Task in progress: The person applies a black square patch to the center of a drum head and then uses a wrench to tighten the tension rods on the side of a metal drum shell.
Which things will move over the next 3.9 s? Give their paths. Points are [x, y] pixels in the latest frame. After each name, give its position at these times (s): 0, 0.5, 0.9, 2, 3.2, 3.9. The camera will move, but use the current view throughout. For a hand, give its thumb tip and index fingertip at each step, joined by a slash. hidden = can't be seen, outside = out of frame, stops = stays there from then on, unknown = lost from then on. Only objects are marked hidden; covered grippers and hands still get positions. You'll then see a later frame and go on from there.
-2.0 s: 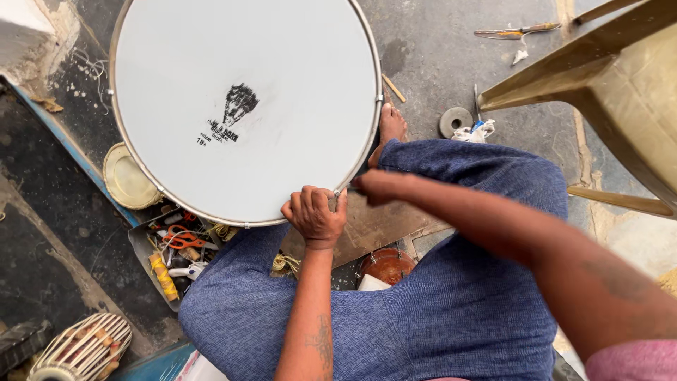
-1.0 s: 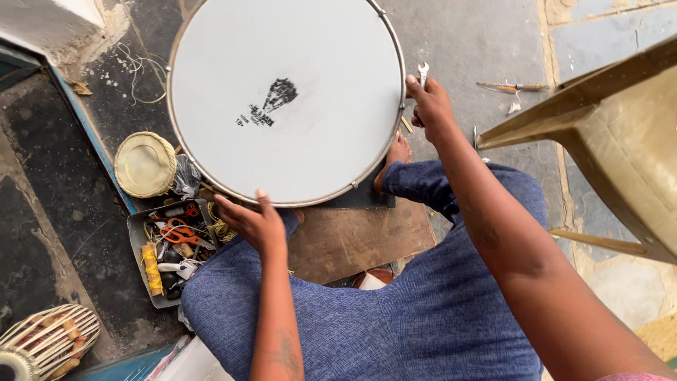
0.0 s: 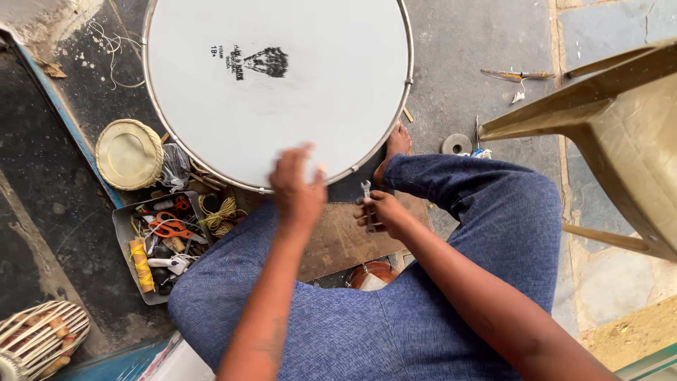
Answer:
small steel wrench: [368, 206] [361, 187] [356, 173] hidden [428, 130] [433, 59]
left hand: [319, 171]/[310, 147] [356, 177]/[340, 176] [354, 179]/[337, 180] [352, 176]/[336, 177] [350, 164]/[294, 146] [240, 182]/[241, 183]
right hand: [366, 199]/[360, 203] [337, 180]/[328, 184] [363, 177]/[363, 181] [336, 190]/[336, 189] [416, 146]/[428, 139] [414, 68]/[416, 73]

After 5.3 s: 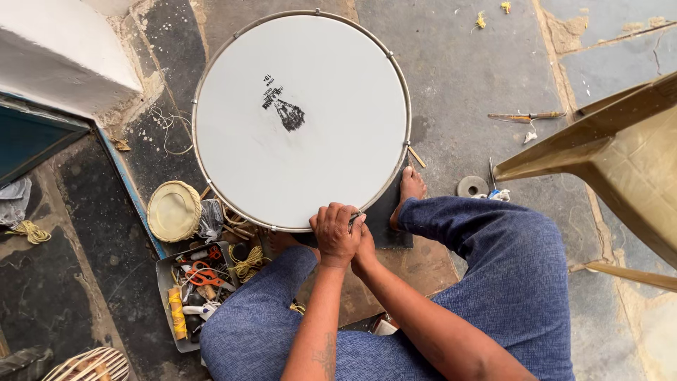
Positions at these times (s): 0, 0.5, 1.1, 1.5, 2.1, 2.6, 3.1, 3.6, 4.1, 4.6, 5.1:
large metal drum with white head: [301, 121] [300, 119] [296, 119] [298, 114] [296, 114] [294, 114] [294, 118] [295, 108] [293, 125] [295, 118] [295, 118]
small steel wrench: hidden hidden [370, 219] [382, 217] hidden hidden [365, 235] [439, 146] [418, 156] [392, 238] [374, 227]
left hand: [365, 216]/[355, 212] [366, 216]/[355, 211] [363, 214]/[353, 208] [361, 211]/[351, 207] [358, 212]/[348, 208] [358, 214]/[348, 210] [360, 217]/[350, 212] [257, 217]/[238, 216] [234, 213]/[234, 210] [282, 186]/[280, 179] [355, 212]/[347, 207]
right hand: [352, 221]/[346, 223] [354, 222]/[345, 224] [369, 221]/[368, 217] [379, 221]/[383, 224] [351, 217]/[341, 220] [326, 229]/[328, 228] [349, 238]/[355, 233] [424, 143]/[429, 151] [397, 158]/[407, 160] [389, 229]/[386, 231] [350, 215]/[342, 214]

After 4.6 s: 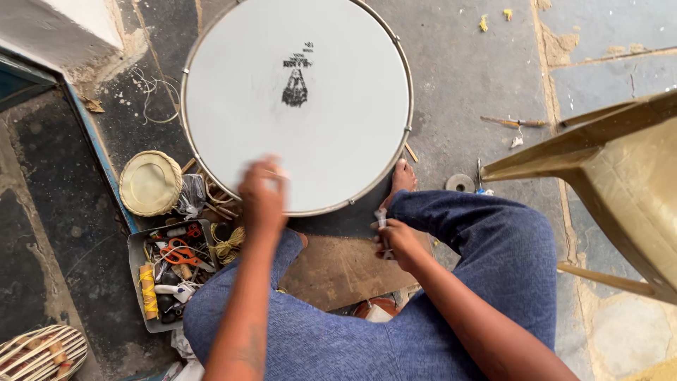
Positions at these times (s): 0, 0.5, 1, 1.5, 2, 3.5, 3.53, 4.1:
large metal drum with white head: [296, 103] [296, 103] [289, 102] [288, 101] [288, 100] [285, 107] [285, 107] [299, 121]
small steel wrench: [384, 233] [366, 221] [351, 210] [353, 224] hidden [427, 129] [427, 124] [423, 168]
left hand: [278, 173]/[276, 166] [351, 205]/[343, 199] [347, 209]/[340, 203] [347, 205]/[339, 200] [345, 207]/[338, 201] [313, 220]/[262, 203] [297, 216]/[244, 205] [205, 174]/[193, 165]
right hand: [382, 223]/[378, 225] [342, 207]/[334, 205] [357, 224]/[353, 213] [355, 224]/[352, 227] [332, 207]/[323, 208] [411, 125]/[414, 127] [410, 120]/[413, 122] [398, 174]/[408, 174]

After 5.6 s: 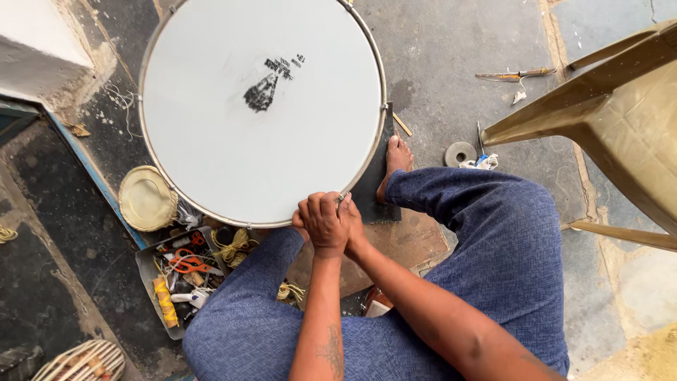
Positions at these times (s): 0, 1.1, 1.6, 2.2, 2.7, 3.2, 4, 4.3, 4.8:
small steel wrench: hidden hidden hidden [346, 219] [346, 206] [348, 207] [348, 212] [347, 214] [354, 201]
right hand: [335, 203]/[331, 206] [334, 198]/[327, 204] [399, 223]/[400, 221] [340, 217]/[335, 216] [333, 203]/[328, 206] [349, 202]/[348, 208] [344, 206]/[340, 213] [341, 200]/[336, 207] [358, 217]/[353, 203]

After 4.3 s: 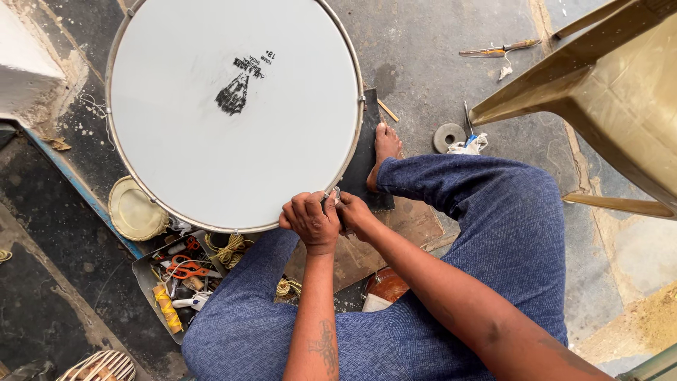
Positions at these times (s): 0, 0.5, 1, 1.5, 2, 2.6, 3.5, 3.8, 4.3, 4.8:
large metal drum with white head: [235, 104] [230, 101] [230, 107] [234, 104] [242, 111] [214, 80] [203, 136] [211, 90] [227, 105] [219, 116]
small steel wrench: [340, 210] [346, 195] [376, 159] [413, 114] [385, 53] [365, 101] [350, 141] [355, 144] [352, 219] [344, 210]
left hand: [335, 192]/[322, 195] [335, 193]/[322, 194] [335, 193]/[321, 190] [331, 205]/[277, 183] [218, 220]/[213, 220] [145, 154]/[146, 151] [149, 226]/[150, 221] [129, 156]/[112, 149] [301, 228]/[252, 201] [321, 210]/[305, 199]
right hand: [332, 197]/[328, 204] [351, 211]/[345, 197] [409, 179]/[400, 172] [392, 120]/[406, 120] [368, 59]/[375, 61] [341, 112]/[352, 111] [329, 162]/[340, 155] [331, 160]/[344, 153] [349, 214]/[345, 218] [315, 206]/[309, 210]

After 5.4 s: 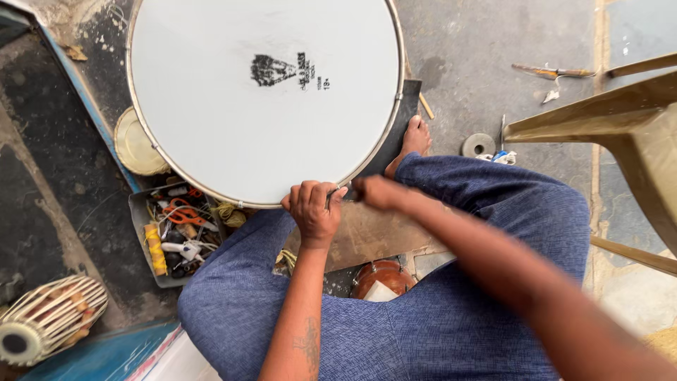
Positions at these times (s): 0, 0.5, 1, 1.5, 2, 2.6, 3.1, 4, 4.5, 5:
small steel wrench: [358, 189] [353, 204] [350, 205] [346, 207] [343, 208] hidden hidden hidden [352, 201] [382, 199]
left hand: [347, 189]/[334, 188] [345, 191]/[332, 190] [346, 193]/[330, 192] [346, 191]/[332, 194] [346, 192]/[332, 192] [346, 194]/[333, 192] [347, 192]/[334, 193] [348, 192]/[335, 192] [347, 193]/[336, 192] [348, 194]/[306, 174]
right hand: [357, 195]/[354, 192] [355, 203]/[352, 209] [321, 194]/[321, 198] [371, 200]/[363, 194] [337, 205]/[334, 210] [323, 195]/[322, 201] [370, 195]/[358, 192] [335, 194]/[330, 195] [345, 211]/[351, 200] [392, 206]/[389, 200]

